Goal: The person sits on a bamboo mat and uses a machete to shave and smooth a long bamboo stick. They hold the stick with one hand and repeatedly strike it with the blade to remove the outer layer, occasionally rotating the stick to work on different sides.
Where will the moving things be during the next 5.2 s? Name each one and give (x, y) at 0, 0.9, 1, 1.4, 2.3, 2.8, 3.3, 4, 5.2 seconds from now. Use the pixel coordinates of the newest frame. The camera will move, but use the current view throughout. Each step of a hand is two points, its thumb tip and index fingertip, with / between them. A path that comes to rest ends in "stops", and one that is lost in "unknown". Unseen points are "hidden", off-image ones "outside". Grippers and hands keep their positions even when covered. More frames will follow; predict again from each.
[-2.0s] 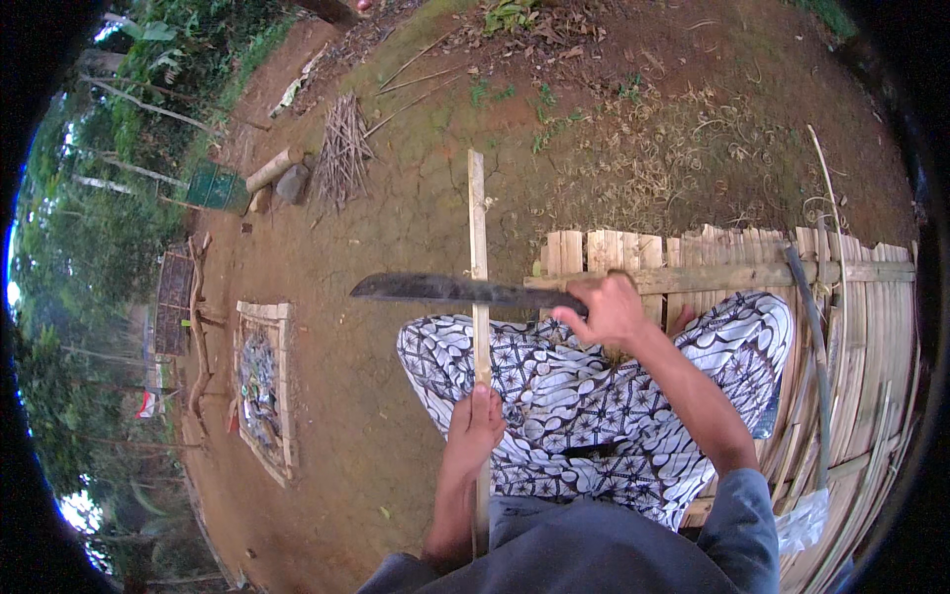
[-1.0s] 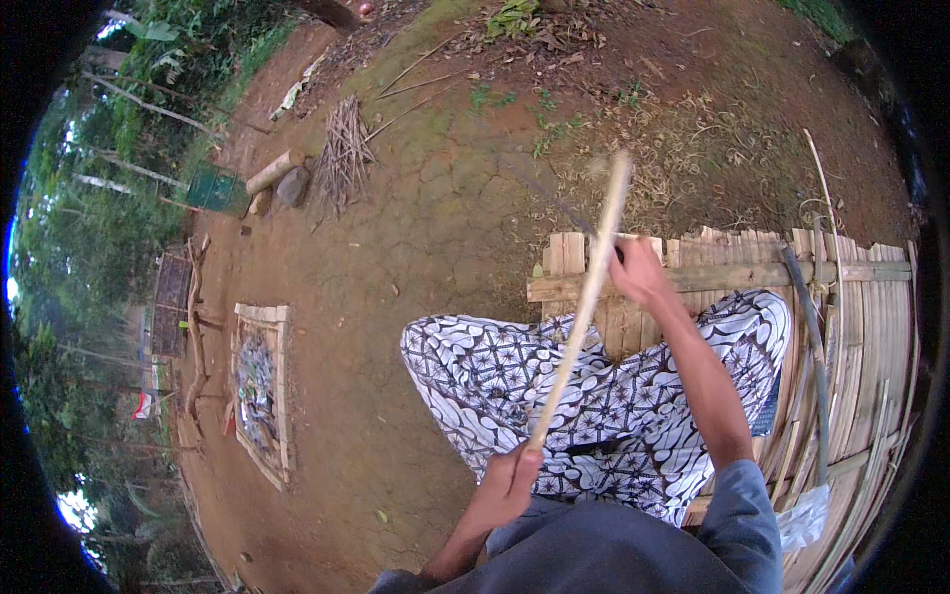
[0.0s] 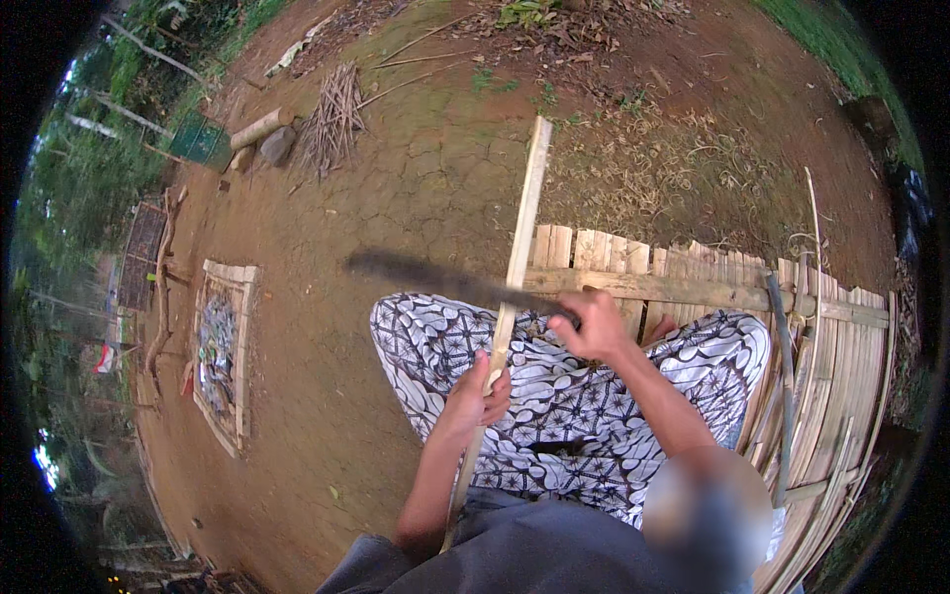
long split bamboo stick: (502, 339) (481, 362) (475, 358) (471, 351) (478, 352) (504, 357) (501, 360) (475, 364) (469, 363)
machete with dark blade and wooden handle: (478, 291) (478, 344) (481, 324) (493, 293) (485, 277) (488, 300) (562, 241) (492, 346) (523, 278)
left hand: (480, 350)/(497, 390) (465, 373)/(478, 409) (459, 373)/(475, 409) (456, 364)/(472, 399) (468, 368)/(481, 404) (482, 386)/(501, 419) (482, 391)/(495, 429) (464, 382)/(478, 417) (460, 379)/(480, 411)
right hand: (548, 323)/(562, 311) (538, 346)/(553, 315) (543, 332)/(556, 301) (556, 308)/(574, 284) (547, 314)/(568, 297) (555, 313)/(577, 297) (582, 280)/(594, 276) (552, 328)/(569, 306) (570, 296)/(586, 286)

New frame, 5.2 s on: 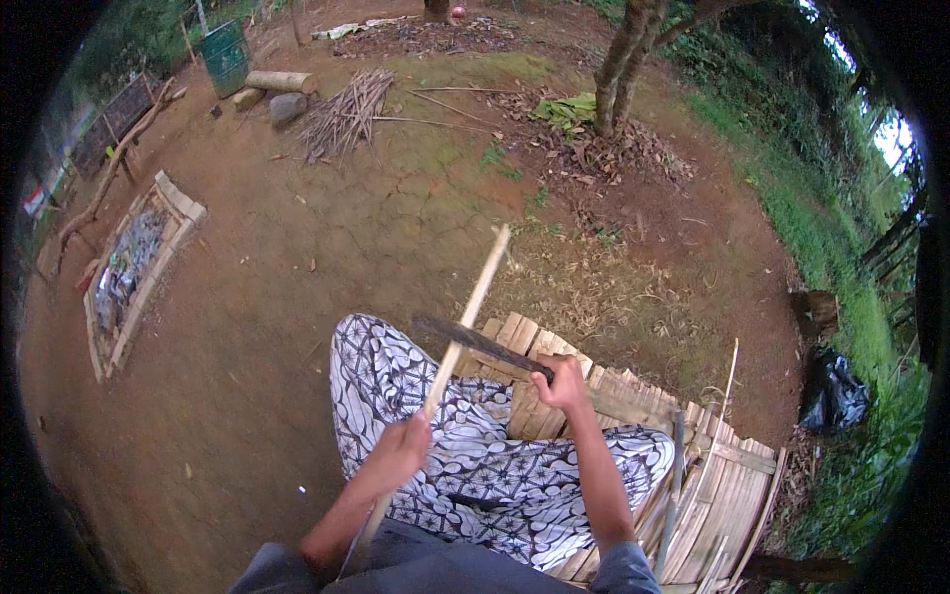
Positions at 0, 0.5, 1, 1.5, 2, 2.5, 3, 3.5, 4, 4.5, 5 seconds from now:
long split bamboo stick: (432, 404) (441, 409) (460, 413) (453, 428) (471, 444) (428, 396) (472, 436) (485, 437) (465, 425) (430, 419) (386, 394)
machete with dark blade and wooden handle: (491, 349) (497, 331) (522, 307) (537, 299) (604, 246) (580, 301) (526, 331) (625, 337) (650, 339) (641, 347) (637, 341)
left hand: (420, 416)/(426, 450) (433, 416)/(433, 448) (449, 426)/(446, 461) (445, 438)/(449, 466) (448, 458)/(454, 479) (428, 414)/(427, 427) (468, 443)/(477, 440) (450, 456)/(456, 460) (429, 445)/(423, 435) (418, 430)/(412, 415) (406, 403)/(398, 386)
right hand: (528, 378)/(540, 374) (534, 368)/(551, 377) (552, 356)/(571, 360) (571, 341)/(588, 344) (623, 292)/(634, 314) (589, 360)/(584, 387) (500, 401)/(516, 408) (574, 373)/(581, 385) (600, 370)/(604, 382) (601, 377)/(596, 386) (577, 396)/(578, 395)

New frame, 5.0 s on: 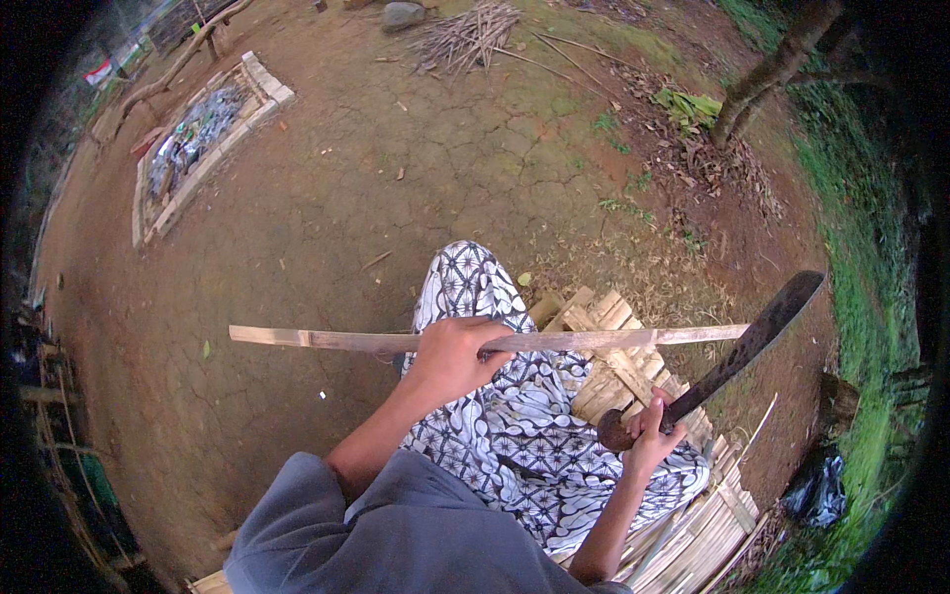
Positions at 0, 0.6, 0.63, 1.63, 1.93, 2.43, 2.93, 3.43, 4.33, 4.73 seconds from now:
long split bamboo stick: (490, 342) (451, 323) (445, 307) (493, 120) (535, 144) (482, 152) (477, 310) (517, 315) (517, 342) (513, 334)
machete with dark blade and wooden handle: (727, 368) (697, 328) (692, 320) (722, 288) (669, 321) (661, 341) (539, 342) (588, 346) (583, 324) (548, 323)
left hand: (509, 357)/(506, 337) (518, 359)/(523, 348) (519, 355)/(523, 344) (592, 250)/(520, 138) (561, 135)/(539, 108) (433, 75)/(505, 135) (477, 275)/(503, 316) (490, 257)/(510, 306) (480, 294)/(504, 335) (474, 281)/(497, 324)
right hand: (659, 399)/(657, 397) (629, 393)/(646, 407) (630, 393)/(649, 402) (624, 365)/(643, 380) (567, 413)/(594, 423) (575, 414)/(587, 430) (548, 419)/(539, 431) (570, 403)/(556, 416) (563, 399)/(546, 410) (553, 404)/(535, 415)

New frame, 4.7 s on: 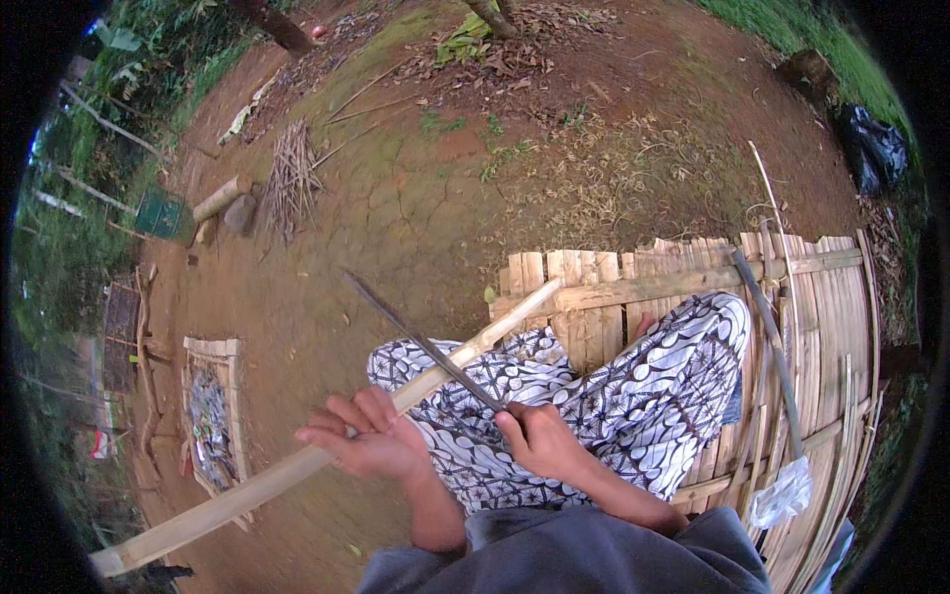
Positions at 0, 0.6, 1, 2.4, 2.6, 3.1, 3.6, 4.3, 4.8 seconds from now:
long split bamboo stick: (356, 431) (325, 357) (328, 256) (360, 200) (356, 198) (363, 202) (361, 204) (372, 194) (378, 188)
machete with dark blade and wooden handle: (445, 361) (468, 326) (481, 325) (467, 291) (529, 310) (517, 303) (537, 321) (493, 293) (499, 298)
left hand: (292, 434)/(341, 435) (250, 342)/(306, 352) (265, 224)/(315, 244) (308, 155)/(352, 192) (306, 154)/(346, 189) (305, 151)/(341, 185) (298, 155)/(336, 190) (313, 140)/(352, 174) (316, 139)/(354, 174)
right hand: (506, 411)/(514, 424) (516, 390)/(518, 412) (513, 375)/(515, 399) (498, 371)/(496, 394) (520, 359)/(508, 388) (512, 360)/(500, 392) (524, 357)/(512, 390) (509, 364)/(496, 393) (506, 364)/(496, 390)

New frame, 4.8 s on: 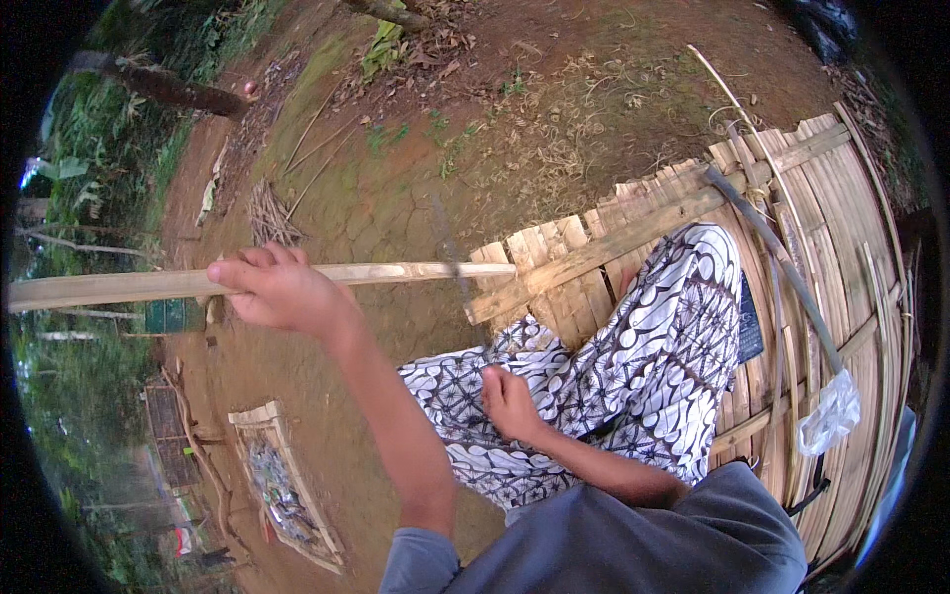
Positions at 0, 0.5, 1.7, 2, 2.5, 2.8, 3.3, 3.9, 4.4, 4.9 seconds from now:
long split bamboo stick: (275, 278) (274, 271) (269, 290) (267, 295) (267, 294) (263, 296) (263, 301) (247, 267) (231, 243) (234, 242)
machete with dark blade and wooden handle: (466, 304) (488, 302) (475, 307) (479, 306) (471, 309) (493, 318) (483, 324) (519, 325) (527, 338) (517, 347)
left hand: (207, 265)/(252, 274) (207, 258)/(255, 265) (206, 282)/(257, 286) (209, 288)/(256, 289) (211, 288)/(260, 289) (216, 290)/(264, 289) (225, 290)/(272, 292) (252, 270)/(293, 269) (253, 258)/(284, 247) (258, 258)/(288, 247)
right hand: (491, 367)/(492, 393) (506, 354)/(504, 387) (500, 364)/(504, 392) (497, 354)/(498, 390) (498, 366)/(499, 394) (507, 356)/(505, 391) (506, 370)/(506, 404) (530, 341)/(527, 370) (534, 336)/(533, 366) (534, 354)/(529, 387)

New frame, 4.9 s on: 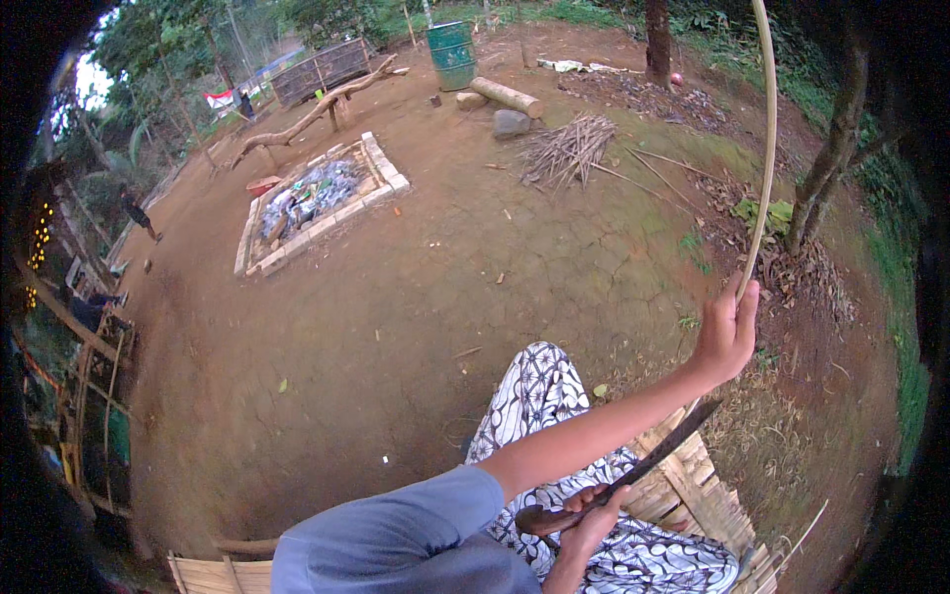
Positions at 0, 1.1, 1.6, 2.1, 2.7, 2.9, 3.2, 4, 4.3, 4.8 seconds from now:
long split bamboo stick: (754, 249) (747, 245) (752, 261) (749, 274) (771, 269) (763, 267) (756, 266) (582, 195) (545, 283) (502, 334)
machete with dark blade and wooden handle: (635, 472) (619, 477) (635, 473) (626, 475) (628, 479) (626, 471) (622, 475) (659, 500) (670, 470) (695, 452)
left hand: (753, 284)/(750, 303) (746, 283)/(743, 306) (740, 319)/(734, 341) (732, 339)/(731, 345) (751, 331)/(747, 338) (747, 326)/(744, 332) (743, 323)/(739, 332) (585, 177)/(629, 225) (433, 244)/(479, 265) (411, 290)/(447, 319)
right hand: (633, 487)/(601, 491) (624, 481)/(596, 485) (632, 486)/(602, 491) (619, 493)/(587, 495) (623, 493)/(592, 495) (617, 487)/(586, 490) (618, 489)/(586, 494) (654, 522)/(620, 525) (633, 511)/(605, 513) (666, 484)/(653, 496)

